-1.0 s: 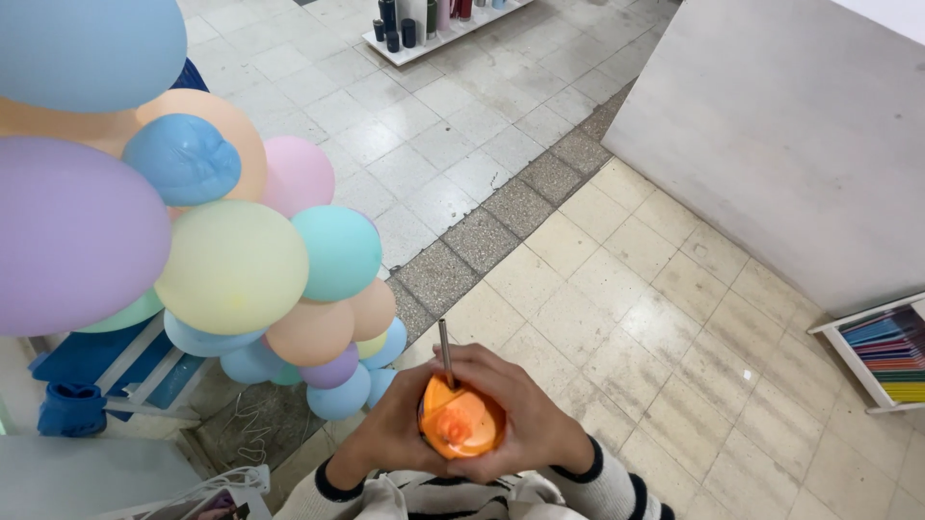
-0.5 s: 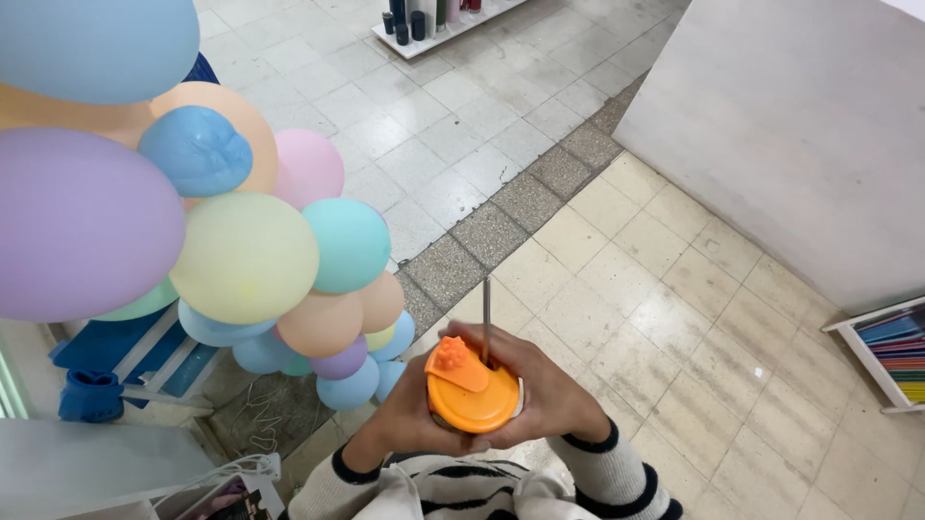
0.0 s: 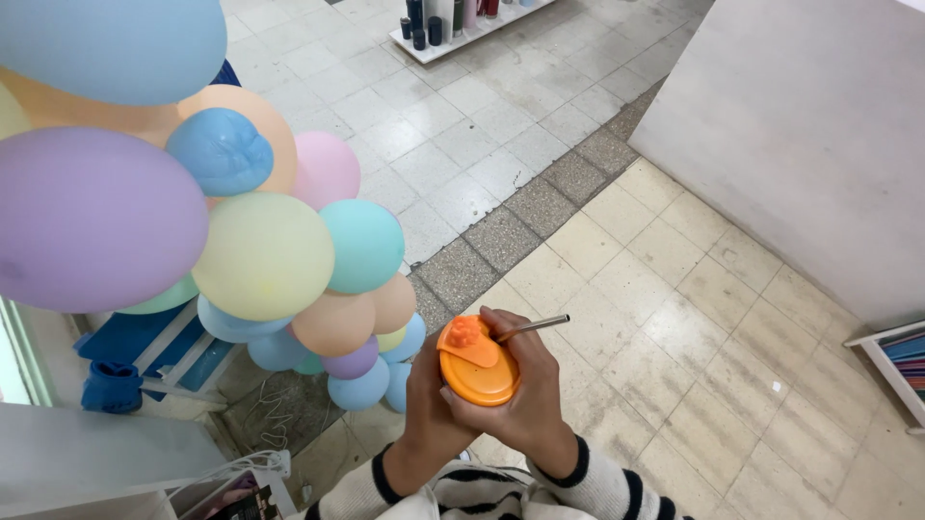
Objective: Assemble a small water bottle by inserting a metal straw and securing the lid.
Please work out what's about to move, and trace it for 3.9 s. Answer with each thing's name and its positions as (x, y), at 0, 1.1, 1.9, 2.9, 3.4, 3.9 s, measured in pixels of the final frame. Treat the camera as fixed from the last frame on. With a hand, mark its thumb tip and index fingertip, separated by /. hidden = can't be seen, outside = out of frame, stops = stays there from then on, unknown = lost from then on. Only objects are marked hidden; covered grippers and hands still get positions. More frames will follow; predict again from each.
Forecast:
small bottle with orange lid and metal straw: (478, 368) (500, 376) (498, 383) (513, 418) (525, 396) (446, 370)
left hand: (508, 397)/(473, 332) (511, 436)/(497, 338) (509, 432)/(507, 360) (490, 467)/(522, 377) (535, 430)/(536, 362) (455, 409)/(472, 345)
right hand: (447, 390)/(486, 312) (490, 397)/(493, 325) (489, 417)/(487, 341) (500, 461)/(509, 371) (513, 403)/(527, 348) (432, 380)/(426, 326)

